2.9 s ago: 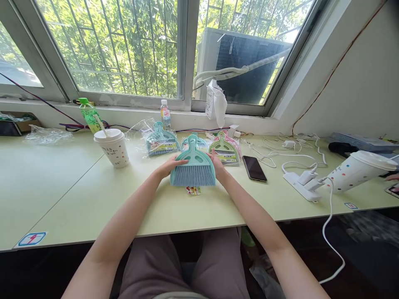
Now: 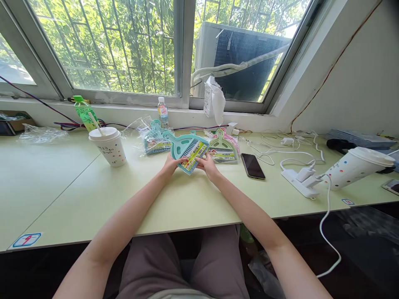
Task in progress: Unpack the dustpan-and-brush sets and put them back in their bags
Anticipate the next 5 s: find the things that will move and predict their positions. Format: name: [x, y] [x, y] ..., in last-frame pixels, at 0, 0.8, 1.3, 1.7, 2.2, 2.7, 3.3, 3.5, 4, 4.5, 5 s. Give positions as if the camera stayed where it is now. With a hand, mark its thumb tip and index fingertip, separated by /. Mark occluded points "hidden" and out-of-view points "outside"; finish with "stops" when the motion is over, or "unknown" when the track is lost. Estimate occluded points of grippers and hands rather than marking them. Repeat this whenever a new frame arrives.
clear plastic bag: [135, 134] [135, 134] [135, 134] [135, 134] [135, 134] [135, 134] [135, 134] [135, 134] [139, 133] [141, 138] [159, 142]
left hand: [189, 159]/[185, 150] [190, 160]/[185, 149] [190, 160]/[186, 151] [190, 160]/[186, 152] [190, 160]/[186, 152] [191, 160]/[186, 152] [191, 160]/[187, 154] [189, 157]/[186, 154] [157, 152]/[158, 141] [146, 152]/[151, 151] [146, 152]/[154, 151]

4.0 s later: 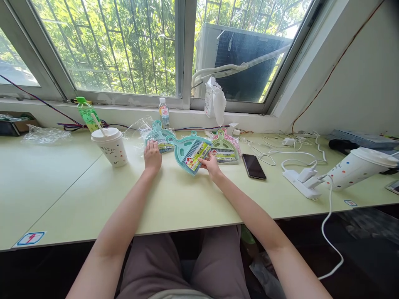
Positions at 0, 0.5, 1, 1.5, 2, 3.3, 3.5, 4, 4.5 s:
teal dustpan-and-brush set: [192, 153] [190, 153] [194, 153] [198, 147] [190, 155] [193, 150] [193, 150] [200, 143] [195, 147]
colorful paper label: [198, 156] [196, 158] [200, 155] [204, 151] [196, 157] [201, 152] [201, 152] [205, 150] [200, 152]
clear plastic bag: [140, 134] [143, 138] [160, 142] [161, 147] [159, 139] [182, 135] [181, 135] [193, 135] [190, 138]
left hand: [158, 152]/[160, 142] [148, 152]/[152, 151] [148, 153]/[155, 151] [160, 155]/[161, 153] [158, 147]/[160, 147] [174, 144]/[156, 132] [168, 140]/[168, 137] [188, 151]/[195, 151] [182, 149]/[186, 147]
right hand: [197, 158]/[201, 153] [197, 159]/[200, 154] [200, 158]/[203, 153] [203, 153]/[206, 149] [196, 159]/[199, 154] [199, 155]/[203, 151] [199, 155]/[203, 151] [204, 152]/[208, 148] [197, 154]/[203, 151]

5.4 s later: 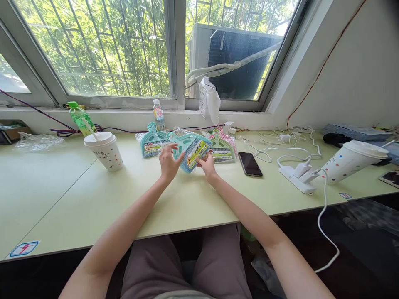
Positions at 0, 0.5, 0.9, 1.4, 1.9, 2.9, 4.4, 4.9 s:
left hand: [183, 152]/[178, 146] [184, 160]/[187, 155] [185, 158]/[182, 162] [181, 158]/[181, 161] [184, 161]/[184, 161] [188, 163]/[190, 153] [173, 149]/[176, 149] [186, 154]/[185, 149]
right hand: [193, 156]/[200, 151] [191, 158]/[197, 153] [190, 159]/[196, 153] [188, 161]/[194, 155] [190, 161]/[194, 155] [187, 161]/[193, 155] [193, 156]/[198, 152] [194, 156]/[198, 151]

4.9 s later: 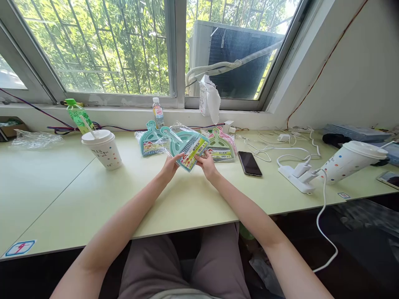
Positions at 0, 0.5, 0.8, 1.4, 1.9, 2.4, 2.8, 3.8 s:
left hand: [185, 153]/[184, 147] [188, 163]/[185, 155] [188, 165]/[186, 156] [185, 160]/[185, 154] [191, 157]/[194, 153] [173, 148]/[176, 149] [175, 146]/[178, 146] [187, 154]/[180, 150]
right hand: [193, 155]/[197, 150] [198, 153]/[199, 154] [205, 150]/[207, 151] [195, 155]/[198, 150] [200, 151]/[203, 145] [195, 155]/[198, 150] stops

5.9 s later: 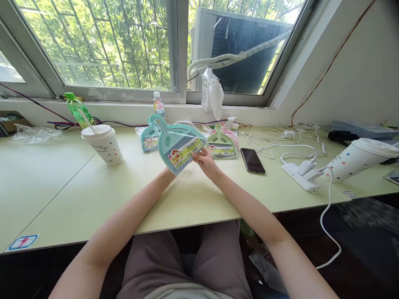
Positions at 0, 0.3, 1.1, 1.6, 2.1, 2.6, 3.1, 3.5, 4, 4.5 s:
teal dustpan-and-brush set: [179, 145] [191, 141] [192, 141] [191, 141] [175, 143] [184, 145] [188, 145] [188, 144] stops
colorful paper label: [186, 154] [195, 148] [195, 148] [195, 149] [178, 147] [186, 150] [190, 151] stops
clear plastic bag: [179, 145] [191, 141] [192, 141] [191, 141] [177, 143] [184, 145] [188, 145] [188, 144] stops
left hand: [179, 145]/[187, 146] [185, 145]/[184, 142] [190, 152]/[184, 145] [187, 153]/[182, 146] [169, 151]/[170, 147] [174, 152]/[176, 150] [180, 156]/[181, 152] [181, 156]/[182, 151] [183, 150]/[186, 148] [184, 153]/[180, 150]
right hand: [192, 154]/[194, 148] [199, 148]/[203, 142] [200, 150]/[203, 143] [199, 148]/[200, 145] [210, 146]/[205, 134] [201, 147]/[197, 145] [204, 146]/[202, 147] [205, 146]/[204, 138] stops

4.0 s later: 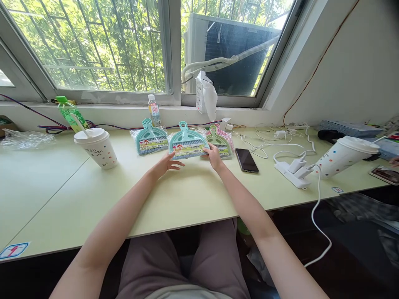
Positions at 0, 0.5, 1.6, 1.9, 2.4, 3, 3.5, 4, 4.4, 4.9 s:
teal dustpan-and-brush set: [188, 143] [185, 144] [186, 143] [203, 153] [217, 148] [212, 141] [213, 140] [213, 142] stops
colorful paper label: [189, 150] [187, 152] [188, 151] [205, 162] [217, 155] [213, 147] [214, 146] [214, 149] stops
clear plastic bag: [188, 143] [185, 144] [186, 143] [203, 153] [217, 148] [212, 141] [213, 140] [213, 142] stops
left hand: [177, 152]/[181, 150] [179, 155]/[176, 152] [175, 149]/[178, 149] [174, 146]/[185, 155] [180, 151]/[186, 158] [181, 152]/[185, 157] [147, 151]/[135, 142] unknown
right hand: [203, 148]/[201, 141] [200, 149]/[200, 139] [197, 150]/[200, 138] [216, 160]/[218, 149] [227, 155]/[233, 151] [223, 149]/[227, 145] [223, 148]/[231, 141] [224, 149]/[230, 142] [224, 149]/[227, 139] [209, 144]/[209, 137]

